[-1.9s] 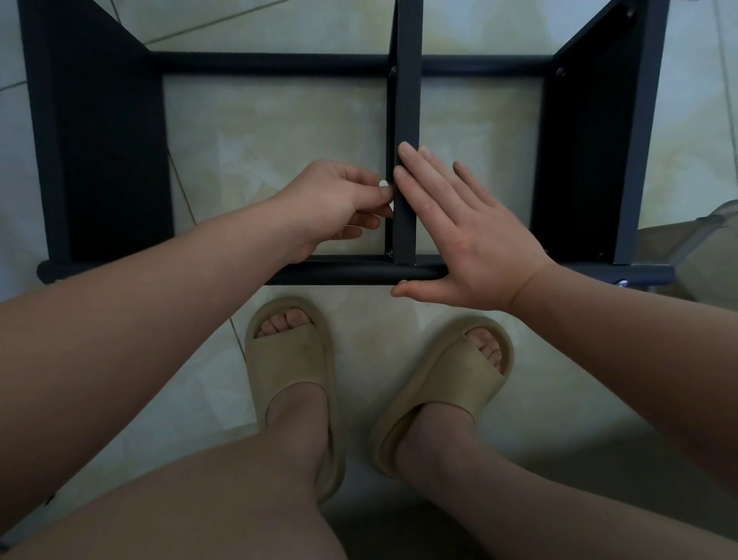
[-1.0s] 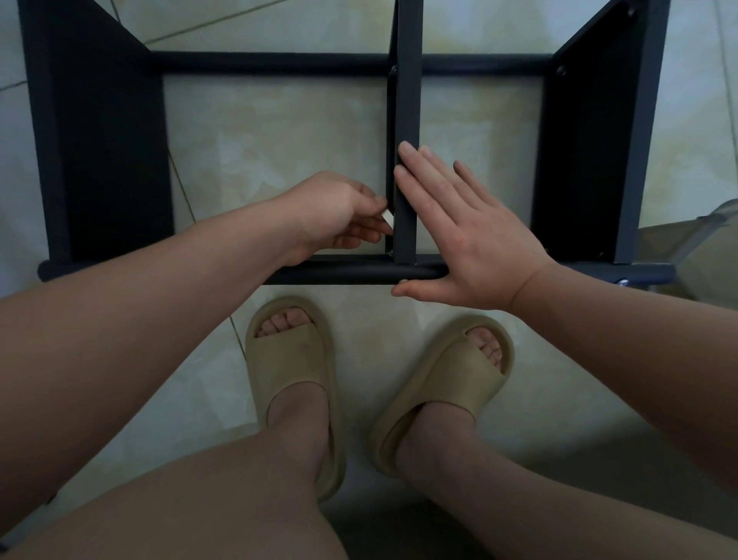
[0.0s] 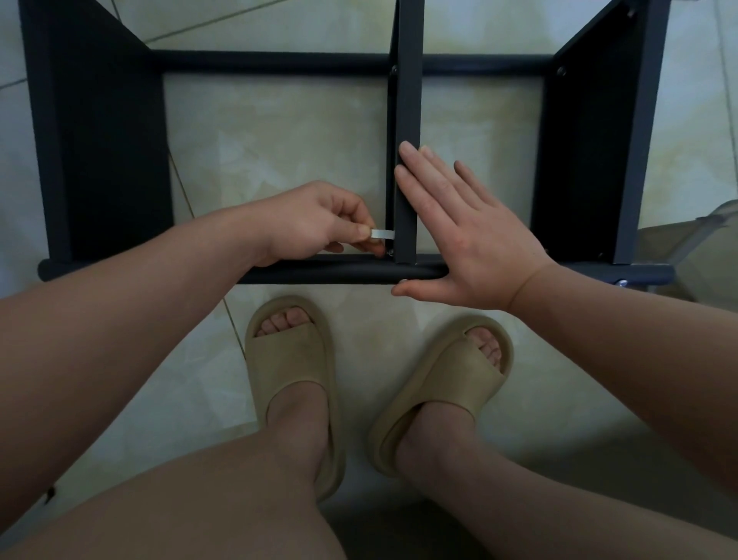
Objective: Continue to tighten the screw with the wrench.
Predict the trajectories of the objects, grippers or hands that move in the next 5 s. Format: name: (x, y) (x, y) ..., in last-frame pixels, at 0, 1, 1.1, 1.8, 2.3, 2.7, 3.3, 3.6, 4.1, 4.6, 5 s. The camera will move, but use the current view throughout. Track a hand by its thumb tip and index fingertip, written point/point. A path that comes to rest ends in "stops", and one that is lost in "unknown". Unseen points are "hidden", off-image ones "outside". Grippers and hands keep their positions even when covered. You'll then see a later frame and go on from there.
small silver wrench: (381, 234) (378, 231) (383, 226) (388, 199) (388, 203) (387, 206) (387, 213) (383, 221) (381, 227) (379, 237) (379, 245)
left hand: (367, 235)/(374, 242) (370, 223)/(378, 221) (376, 219)/(384, 217) (389, 188)/(392, 195) (386, 188)/(388, 196) (388, 186)/(390, 197) (386, 200)/(386, 208) (378, 208)/(380, 216) (370, 216)/(374, 227) (363, 238)/(368, 245) (365, 249)/(366, 259)

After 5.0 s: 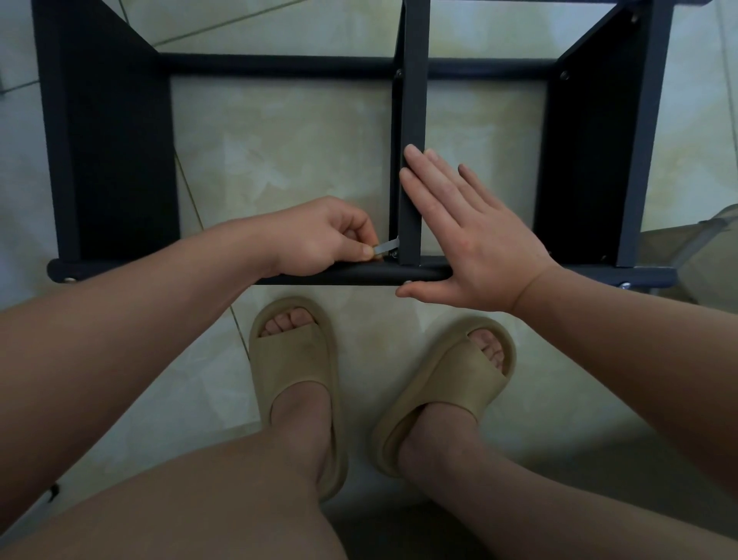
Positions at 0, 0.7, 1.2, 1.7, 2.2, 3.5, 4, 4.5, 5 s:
small silver wrench: (384, 247) (348, 45) (336, 25) outside (364, 390) (380, 404) (378, 407) (405, 411) (412, 363)
black three-tier shelf: (409, 145) (405, 150) (407, 155) (384, 204) (417, 414) (418, 442) (425, 402) (426, 389) (432, 395)
left hand: (370, 251)/(371, 260) (310, 41)/(316, 55) outside (235, 9)/(244, 0) (284, 416)/(307, 389) (337, 423)/(338, 397) (336, 399)/(348, 389) (382, 400)/(397, 415) (412, 346)/(416, 349)
right hand: (396, 281)/(411, 167) (460, 146)/(466, 44) (486, 11)/outside (525, 90)/(538, 49) (544, 445)/(547, 402) outside/(467, 321) (418, 543)/(428, 320) (408, 527)/(423, 318) (408, 524)/(422, 317)

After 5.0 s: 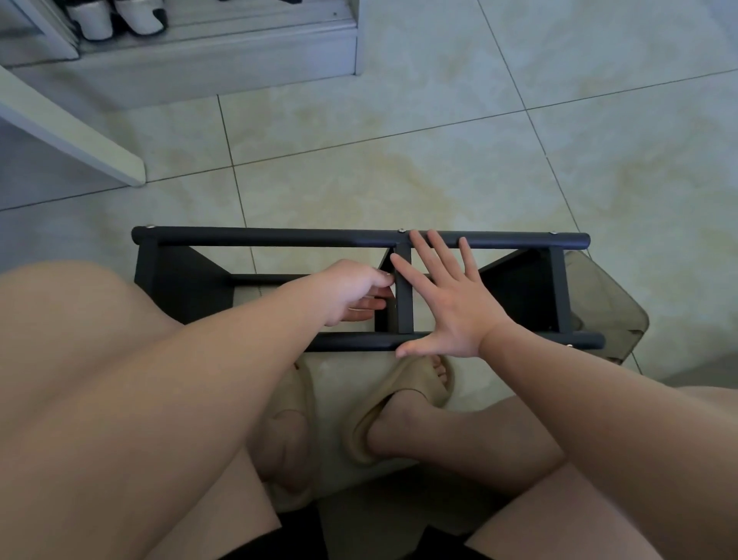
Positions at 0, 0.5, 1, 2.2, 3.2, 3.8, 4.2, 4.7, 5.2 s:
small silver wrench: (391, 289) (391, 297) (389, 300) (386, 319) (388, 307) (390, 293) (389, 294) (391, 300) (389, 304)
left hand: (390, 277)/(393, 283) (387, 282)/(388, 288) (384, 289)/(387, 297) (372, 321)/(379, 325) (383, 292)/(387, 294) (388, 283)/(389, 287) (384, 283)/(385, 286) (386, 290)/(390, 297) (378, 293)/(384, 300)

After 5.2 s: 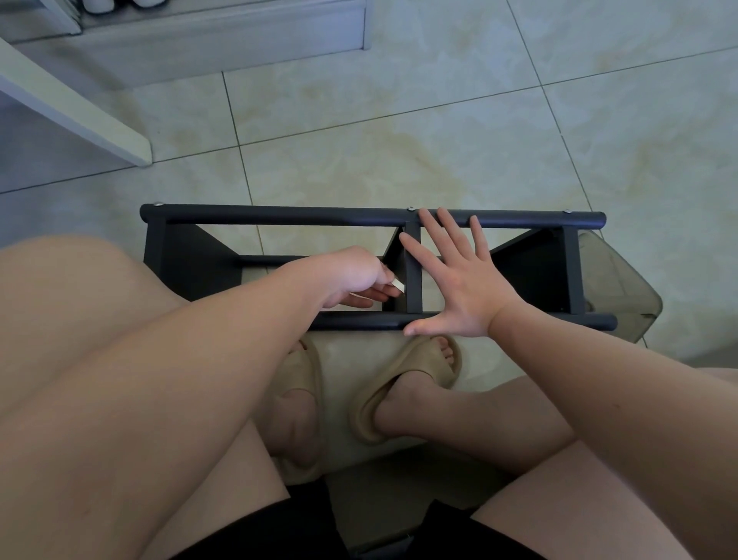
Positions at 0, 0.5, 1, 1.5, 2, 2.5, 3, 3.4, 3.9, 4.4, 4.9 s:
small silver wrench: (398, 284) (396, 289) (395, 296) (397, 300) (389, 292) (399, 263) (401, 262) (400, 267) (400, 280) (396, 289) (394, 296)
left hand: (387, 273)/(393, 280) (385, 278)/(390, 286) (383, 294)/(388, 302) (385, 304)/(390, 306) (378, 290)/(386, 294) (399, 258)/(398, 265) (399, 253)/(400, 257) (396, 259)/(398, 265) (394, 272)/(399, 279) (383, 283)/(394, 289) (380, 297)/(390, 306)

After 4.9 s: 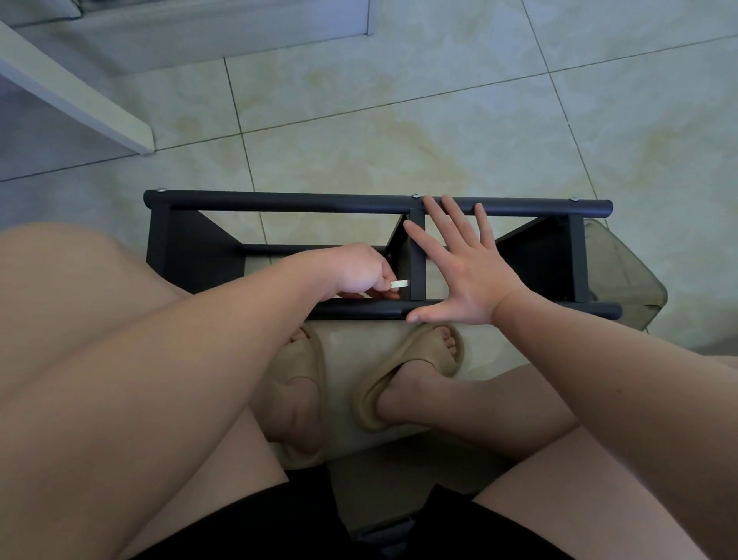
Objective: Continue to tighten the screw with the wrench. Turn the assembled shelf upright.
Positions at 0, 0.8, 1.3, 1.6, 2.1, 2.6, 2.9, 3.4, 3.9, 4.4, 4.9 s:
small silver wrench: (398, 284) (397, 275) (402, 256) (401, 256) (403, 263) (402, 270) (400, 273) (397, 281) (399, 287) (377, 236) (367, 146)
black three-tier shelf: (411, 261) (411, 261) (414, 261) (414, 262) (415, 261) (413, 261) (413, 261) (411, 260) (411, 260) (390, 218) (375, 156)
left hand: (384, 285)/(393, 294) (387, 270)/(395, 272) (400, 238)/(399, 245) (395, 239)/(401, 247) (400, 248)/(404, 256) (392, 259)/(400, 267) (388, 261)/(395, 267) (384, 282)/(394, 288) (386, 293)/(396, 295) (359, 239)/(365, 249) (347, 151)/(361, 158)
right hand: (402, 314)/(409, 220) (401, 314)/(407, 221) (402, 313)/(409, 219) (403, 312)/(408, 220) (402, 312)/(408, 220) (402, 313)/(408, 220) (402, 313)/(408, 220) (403, 313)/(408, 219) (403, 313)/(407, 221) (390, 265)/(386, 177) (413, 178)/(415, 121)

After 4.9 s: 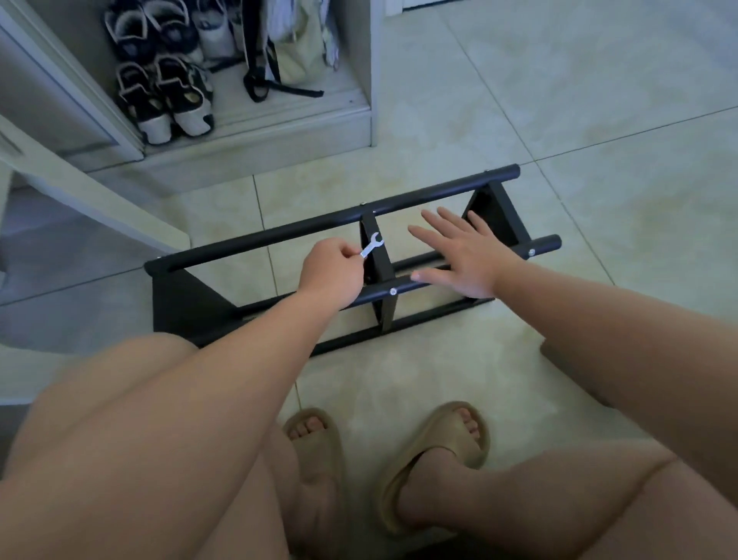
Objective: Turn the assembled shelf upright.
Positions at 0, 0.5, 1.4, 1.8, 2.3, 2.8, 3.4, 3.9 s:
small silver wrench: (371, 245) (453, 286) (565, 344) (565, 344) (565, 344) (565, 344) hidden hidden
black three-tier shelf: (378, 268) (378, 268) (378, 268) (378, 268) (375, 250) (380, 245) (471, 103) (574, 51)
left hand: (352, 255)/(364, 260) (592, 279)/(602, 284) (583, 316)/(582, 320) (519, 252)/(526, 248) (419, 285)/(418, 270) (412, 263)/(419, 262) (501, 126)/(506, 104) (528, 107)/(536, 77)
right hand: (412, 274)/(410, 224) (655, 300)/(659, 269) (623, 333)/(622, 318) (583, 258)/(585, 228) (526, 241)/(536, 224) (542, 232)/(550, 224) outside outside

